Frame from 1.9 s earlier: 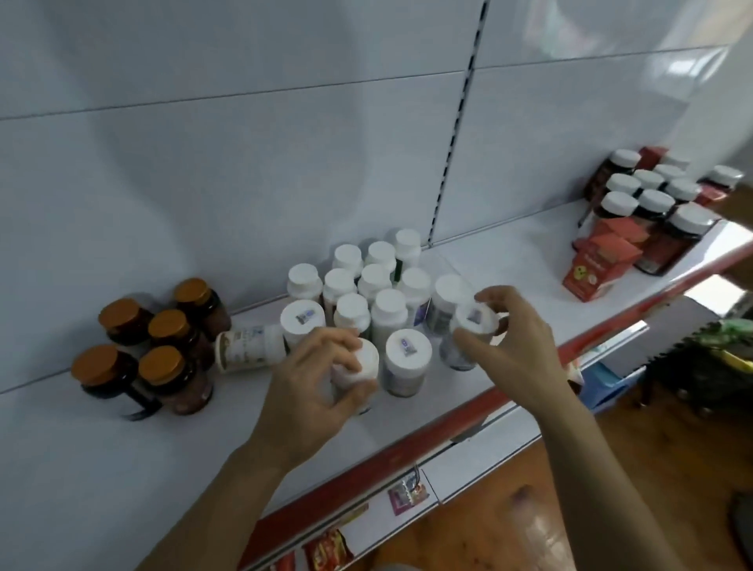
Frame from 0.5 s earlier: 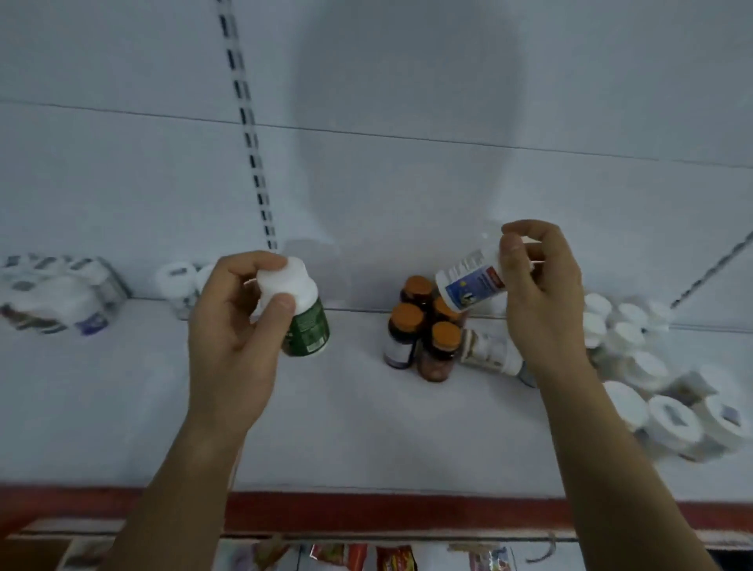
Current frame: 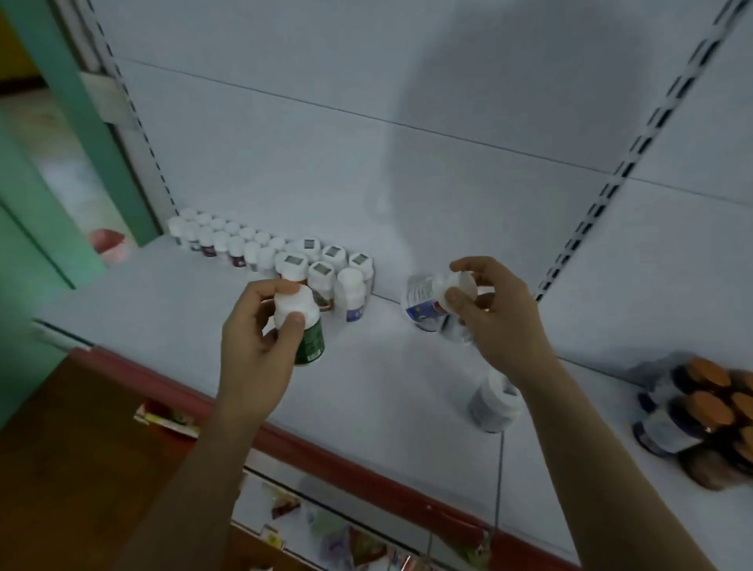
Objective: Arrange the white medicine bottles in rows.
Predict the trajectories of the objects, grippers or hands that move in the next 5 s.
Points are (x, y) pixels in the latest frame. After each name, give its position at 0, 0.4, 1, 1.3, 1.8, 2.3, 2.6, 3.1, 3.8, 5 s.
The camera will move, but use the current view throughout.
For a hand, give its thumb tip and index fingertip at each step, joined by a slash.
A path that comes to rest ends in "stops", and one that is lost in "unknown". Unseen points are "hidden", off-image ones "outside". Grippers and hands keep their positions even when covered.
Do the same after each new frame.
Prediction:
white bottle with green label: (300, 326) (283, 329) (367, 308) (369, 305) stops
white bottle with blue label: (435, 300) (382, 286) (385, 276) stops
white jar with sticker on lid: (434, 300) (434, 300) (434, 300) (434, 300) (434, 300) (434, 300) (434, 300) (436, 274) outside outside
white jar with sticker on lid: hidden (498, 322) (498, 322) (498, 322) (498, 322) (498, 322) (497, 311) (585, 323) outside outside
left hand: (299, 313)/(299, 294) (289, 329)/(285, 305) (360, 326)/(359, 300) (333, 334)/(338, 309) (287, 289)/(273, 264) (280, 295)/(267, 269) (363, 275)/(372, 264) (449, 280)/(434, 259) outside outside
right hand: (450, 290)/(451, 269) (386, 276)/(389, 259) (363, 333)/(387, 311) (378, 327)/(387, 306) (352, 317)/(392, 294) (365, 326)/(391, 293) (475, 316)/(489, 295) (579, 323)/(621, 304) outside outside

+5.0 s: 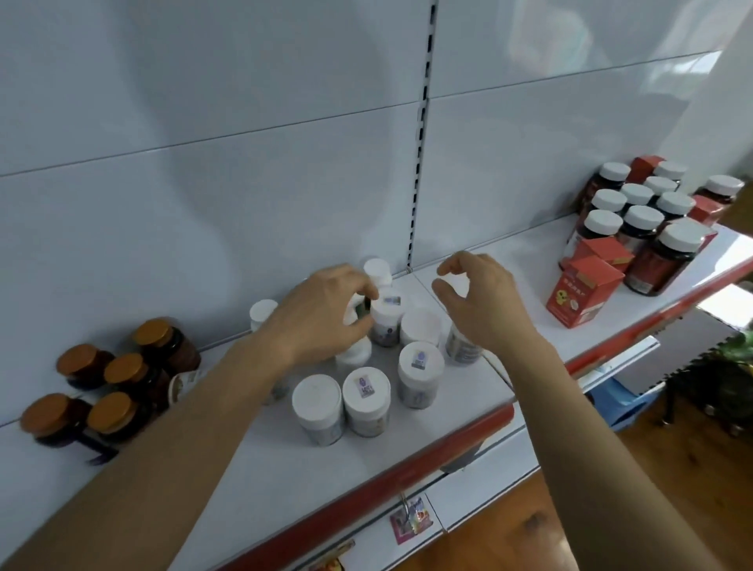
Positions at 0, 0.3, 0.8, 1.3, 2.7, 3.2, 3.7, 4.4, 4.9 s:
white medicine bottle: (353, 353) (350, 348) (117, 339) outside outside outside stops
white bottle with green label: (378, 274) (372, 274) (283, 241) outside outside stops
white jar with sticker on lid: outside outside outside outside outside outside (190, 348) (446, 287) (447, 290)
white jar with sticker on lid: outside outside outside outside outside outside outside (360, 337) (376, 353)
left hand: (373, 317)/(376, 300) (354, 352)/(367, 324) (95, 321)/(93, 288) outside outside outside outside (378, 347)/(379, 314) (267, 311)/(269, 281)
right hand: (437, 281)/(440, 273) (365, 281)/(362, 263) (291, 211)/(298, 192) outside outside outside (120, 337)/(170, 309) (436, 287)/(444, 250) (344, 281)/(337, 258)

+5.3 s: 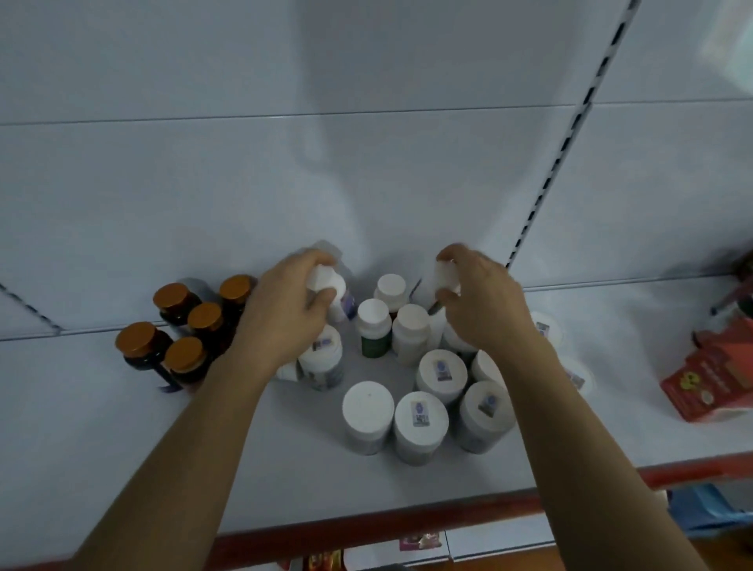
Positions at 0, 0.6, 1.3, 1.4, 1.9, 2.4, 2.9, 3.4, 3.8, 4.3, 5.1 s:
white bottle with blue label: (332, 292) outside outside outside outside outside stops
white bottle with green label: (442, 286) (154, 278) outside outside outside stops
white medicine bottle: (411, 333) (411, 333) hidden hidden hidden hidden hidden hidden (403, 336) (466, 279) outside
white bottle with green label: (374, 327) (374, 327) (374, 327) (374, 327) (374, 327) (374, 327) (374, 327) (374, 327) (374, 327) (377, 325) outside
left hand: (328, 288)/(332, 261) outside outside outside outside outside outside (186, 344)/(194, 326) (311, 348)/(323, 295) (374, 317)/(384, 287) outside
right hand: (443, 289)/(442, 258) (161, 266)/(164, 231) outside outside outside outside (141, 287)/(145, 265) (357, 305)/(336, 288) (410, 310)/(411, 294) (468, 269)/(491, 250) outside

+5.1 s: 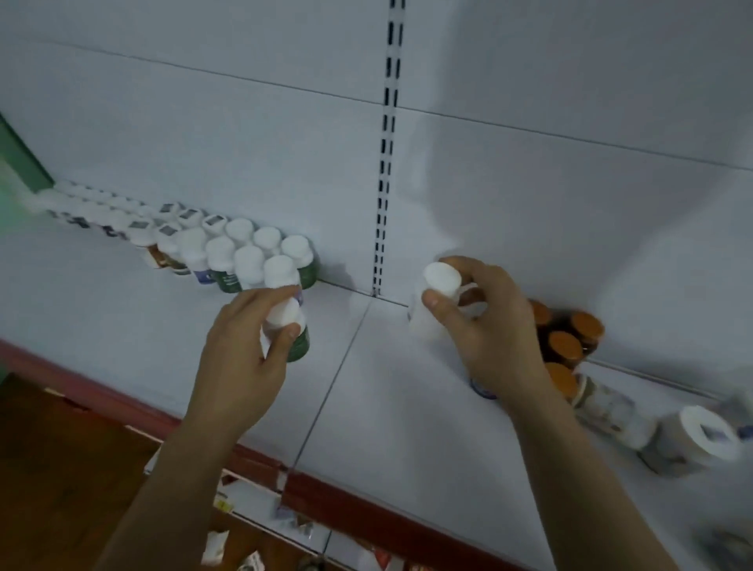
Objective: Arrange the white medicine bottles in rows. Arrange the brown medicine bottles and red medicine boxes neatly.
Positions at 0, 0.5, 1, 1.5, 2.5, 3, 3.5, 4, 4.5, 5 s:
white medicine bottle: (434, 299) (322, 262) stops
white bottle with green label: (287, 330) (246, 319) (319, 295) (310, 291) stops
white bottle with blue label: hidden hidden hidden hidden outside outside outside (479, 306) (352, 278) (352, 277)
white jar with sticker on lid: (692, 441) (692, 441) (692, 441) (692, 441) (692, 441) (685, 477) outside (333, 242) (187, 257) (341, 240)
white jar with plain lid: (614, 412) (614, 412) (614, 412) (614, 412) (632, 432) (657, 424) (686, 415) (367, 340) (228, 347) (458, 336)
left hand: (293, 323)/(295, 290) (248, 315)/(252, 283) (259, 313)/(251, 294) (272, 339)/(279, 323) (709, 431)/(720, 378) (689, 518)/(735, 450) outside (337, 242)/(376, 248) (186, 249)/(233, 264) (325, 203)/(360, 214)
right hand: (428, 294)/(439, 267) (323, 287)/(333, 252) (298, 310)/(325, 281) (334, 320)/(354, 292) outside outside outside (508, 296)/(511, 267) (351, 277)/(364, 260) (431, 359)/(471, 300)

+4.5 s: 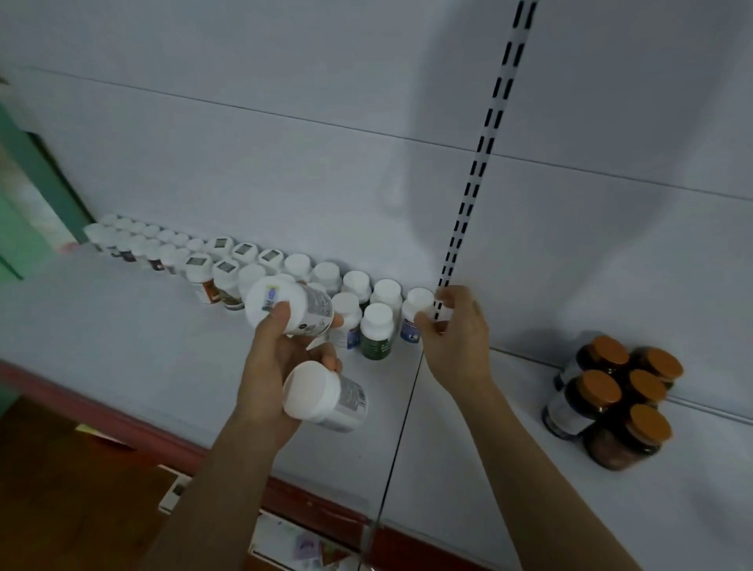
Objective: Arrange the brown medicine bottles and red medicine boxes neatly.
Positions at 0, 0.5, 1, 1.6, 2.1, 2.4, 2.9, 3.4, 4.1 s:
white jar with sticker on lid: (289, 306) (448, 288) outside (631, 383) (484, 424) (529, 426) stops
white jar with plain lid: (325, 397) (569, 383) outside outside (579, 458) stops
brown bottle with orange cap: (628, 437) (628, 437) (628, 437) (628, 437) (628, 437) (628, 437) (635, 437) (627, 336) (407, 364)
brown bottle with orange cap: (642, 390) (642, 390) (642, 390) (642, 390) (642, 390) (642, 390) (664, 385) (712, 356) (456, 330)
left hand: (299, 300)/(334, 311) (456, 257)/(458, 259) outside (659, 377)/(604, 361) (504, 430)/(488, 394) (560, 442)/(534, 407) (669, 432)/(666, 409) (616, 342)/(601, 308) (410, 370)/(412, 347)
right hand: (421, 315)/(434, 297) (549, 412)/(586, 349) outside outside (582, 482)/(614, 455) (645, 420)/(660, 423) (648, 379)/(638, 379) (742, 349)/(749, 333) (462, 328)/(462, 310)

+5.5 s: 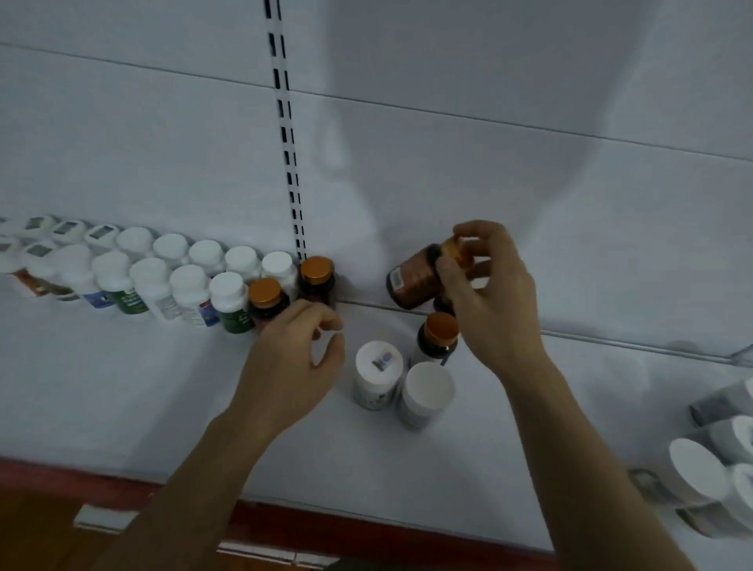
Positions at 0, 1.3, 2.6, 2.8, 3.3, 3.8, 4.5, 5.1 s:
white jar with plain lid: (682, 473) (682, 473) (682, 473) (682, 473) (682, 473) (682, 473) (673, 456) (400, 328)
white jar with sticker on lid: (727, 403) (727, 403) (727, 403) (727, 403) (727, 403) (727, 403) (722, 393) (515, 322)
white jar with sticker on lid: (378, 374) (355, 345) (339, 324) (337, 322) (337, 322) (337, 322) (337, 322) hidden
white jar with plain lid: (425, 394) (424, 362) (346, 280) stops
brown bottle with orange cap: (425, 273) (302, 306) stops
dark bottle with orange cap and white label: (452, 300) (452, 300) (450, 301) (485, 308) outside outside outside hidden
dark bottle with orange cap and white label: (438, 337) (438, 337) (438, 337) (441, 338) outside outside outside hidden
left hand: (336, 339)/(337, 332) (375, 364)/(360, 327) (410, 335)/(411, 312) (458, 359)/(459, 316) outside outside (697, 488)/(693, 430) (417, 340)/(410, 293)
right hand: (447, 256)/(458, 231) (405, 378)/(439, 347) (477, 313)/(440, 281) (497, 316)/(491, 286) outside outside (735, 376)/(714, 375) (543, 314)/(527, 304)

